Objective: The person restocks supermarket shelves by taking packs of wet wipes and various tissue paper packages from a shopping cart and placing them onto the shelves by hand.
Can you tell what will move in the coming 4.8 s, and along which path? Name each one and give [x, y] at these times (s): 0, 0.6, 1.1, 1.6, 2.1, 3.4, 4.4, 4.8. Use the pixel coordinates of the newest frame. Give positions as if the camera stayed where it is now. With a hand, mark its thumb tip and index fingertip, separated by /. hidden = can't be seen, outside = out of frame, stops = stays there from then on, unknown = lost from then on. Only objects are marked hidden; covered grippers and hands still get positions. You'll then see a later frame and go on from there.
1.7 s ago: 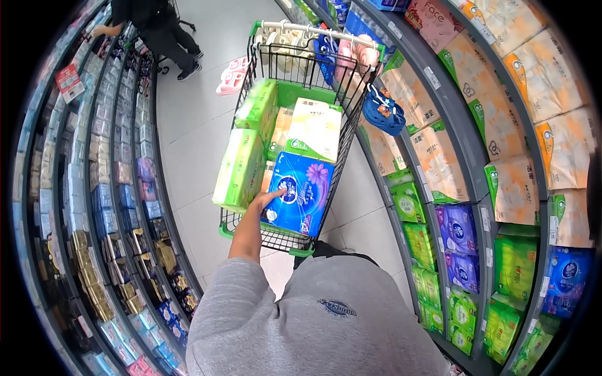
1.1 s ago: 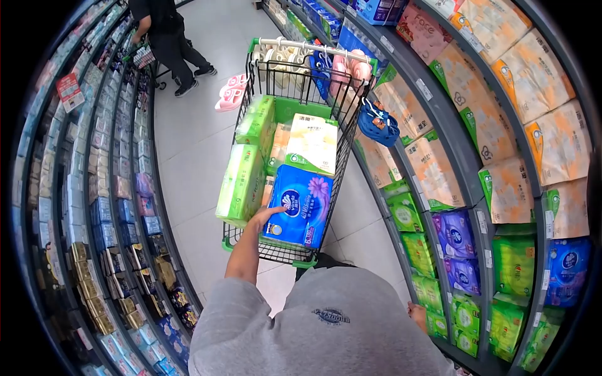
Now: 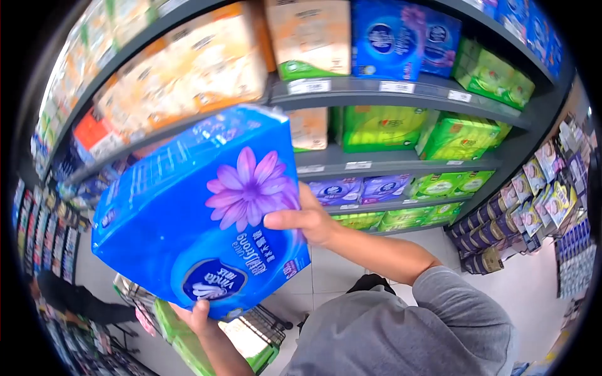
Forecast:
blue Vinda tissue pack: [202, 214] [492, 37] [469, 46] [463, 40] [461, 39] [447, 78] stops
wire shopping cart with green trim: [212, 334] [212, 334] [212, 334] [212, 334] [212, 334] [212, 334] [207, 319] [216, 322]
left hand: [194, 300]/[171, 266] [460, 67]/[454, 56] [450, 67]/[431, 40] [449, 66]/[432, 38] [457, 82]/[459, 65] [305, 361]/[297, 364] [271, 375]/outside [293, 371]/outside
right hand: [268, 223]/[251, 172] [503, 75]/[499, 58] [466, 73]/[463, 62] [468, 74]/[471, 74] [463, 71]/[468, 69] [343, 218]/[345, 220] [348, 305]/[352, 304] [337, 307]/[341, 304]

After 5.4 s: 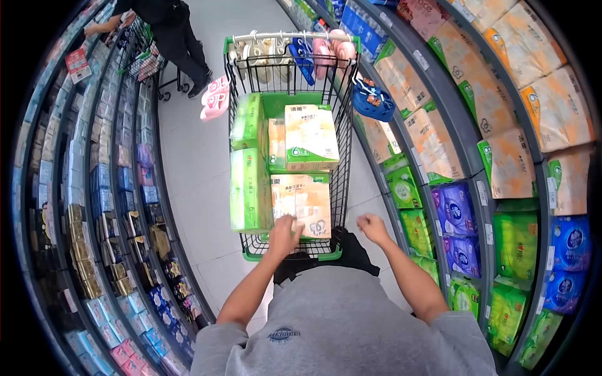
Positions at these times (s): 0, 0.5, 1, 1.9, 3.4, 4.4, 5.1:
cream and orange tissue six-pack: [310, 136] [313, 126] [310, 131] [296, 138] [509, 282] [582, 192] [573, 174]
left hand: [301, 227]/[293, 220] [290, 153]/[278, 156] [288, 142]/[286, 153] [248, 203]/[241, 178] [505, 322]/[520, 277] [577, 205]/[582, 192] [577, 191]/[576, 175]
right hand: [359, 221]/[359, 222] [322, 154]/[332, 143] [319, 149]/[329, 147] [369, 180]/[370, 155] [500, 315]/[503, 294] [571, 231]/[574, 230] [573, 224]/[582, 222]

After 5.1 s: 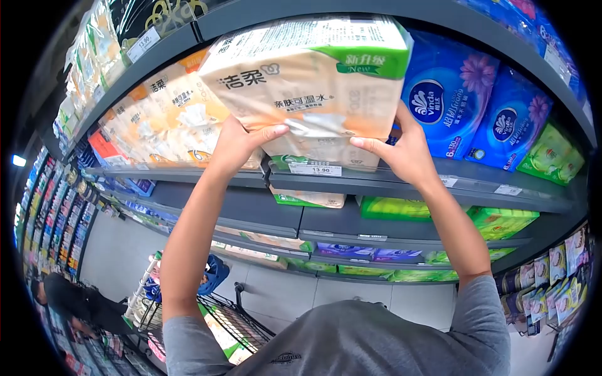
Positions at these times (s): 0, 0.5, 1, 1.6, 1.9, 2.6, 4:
cream and orange tissue six-pack: [310, 89] [320, 96] [319, 93] [290, 136] stops
wire shopping cart with green trim: [212, 320] [212, 320] [212, 320] [212, 320] [188, 350] [197, 353] outside
left hand: [288, 130]/[276, 113] [287, 99]/[284, 93] [295, 109]/[274, 101] [249, 330]/[234, 329] outside outside outside
right hand: [356, 143]/[381, 89] [367, 136]/[381, 99] [378, 136]/[392, 105] [356, 276]/[356, 276] [388, 285]/[392, 285] [278, 314]/[280, 308] [433, 343]/[434, 342]

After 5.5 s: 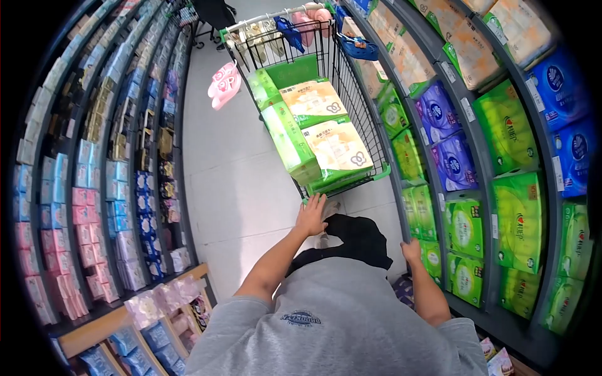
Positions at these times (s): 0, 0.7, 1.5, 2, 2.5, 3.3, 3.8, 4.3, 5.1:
green tissue pack: [290, 143] [307, 171] [471, 229] [541, 245] hidden [558, 314] stops
green tissue pack: [263, 91] [263, 91] [263, 91] [263, 91] [263, 91] [263, 91] [263, 91] [263, 91] [280, 133]
wire shopping cart with green trim: [309, 111] [325, 147] [337, 136] [337, 136] [337, 136] [337, 136] [337, 136] [336, 148] [320, 141]
left hand: [326, 225]/[323, 195] [336, 252]/[345, 234] [441, 202]/[450, 193] [559, 219]/[561, 206] [570, 285]/[580, 270] [562, 303]/[575, 281] [562, 273]/[573, 265] [379, 243]/[376, 227] [296, 155]/[279, 149]
right hand: [401, 242]/[409, 239] [312, 211]/[329, 175] [510, 278]/[511, 247] [534, 320]/[548, 287] unknown

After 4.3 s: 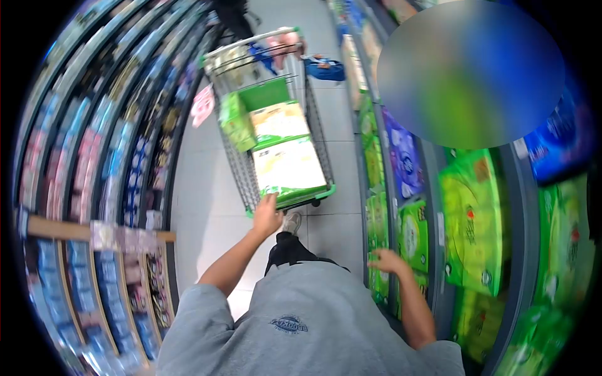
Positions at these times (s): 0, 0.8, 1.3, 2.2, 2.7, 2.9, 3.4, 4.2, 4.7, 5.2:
green tissue pack: [236, 120] [224, 105] [234, 105] [289, 126] [318, 98] [345, 79] [549, 151] [572, 239] [566, 253] [566, 253]
left hand: [281, 212]/[278, 193] [234, 128]/[225, 123] [231, 109]/[229, 105] [293, 148]/[300, 146] [270, 116]/[272, 118] [278, 101]/[303, 98] [469, 118]/[490, 94] [570, 207]/[572, 185] [546, 195]/[556, 167] [275, 172]/[270, 163]
right hand: [370, 259]/[374, 247] [284, 176]/[289, 170] [319, 184]/[327, 181] [290, 162]/[304, 145] [353, 84]/[354, 85] [416, 59]/[407, 56] [578, 255]/[586, 245] unknown

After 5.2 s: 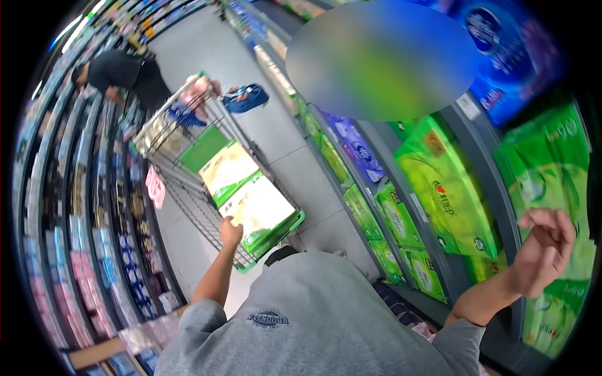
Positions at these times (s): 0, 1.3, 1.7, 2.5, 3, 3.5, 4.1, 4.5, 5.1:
wire shopping cart with green trim: [221, 179] [222, 185] [226, 172] [225, 167] [224, 141] [236, 122] [248, 109] [240, 102] [226, 87]
left hand: [242, 224]/[234, 218] [213, 242]/[205, 235] [239, 231]/[242, 234] [236, 231]/[235, 232] [221, 204]/[222, 216] [229, 164]/[225, 168] [234, 125]/[234, 133] [225, 115]/[225, 120] [210, 98]/[206, 102]
right hand: [547, 256]/[559, 204] [279, 241]/[282, 235] [275, 236]/[278, 231] [267, 212]/[269, 201] [284, 173]/[283, 171] [288, 114]/[293, 112] [292, 105]/[296, 102] [276, 96]/[282, 93] [257, 80]/[261, 78]

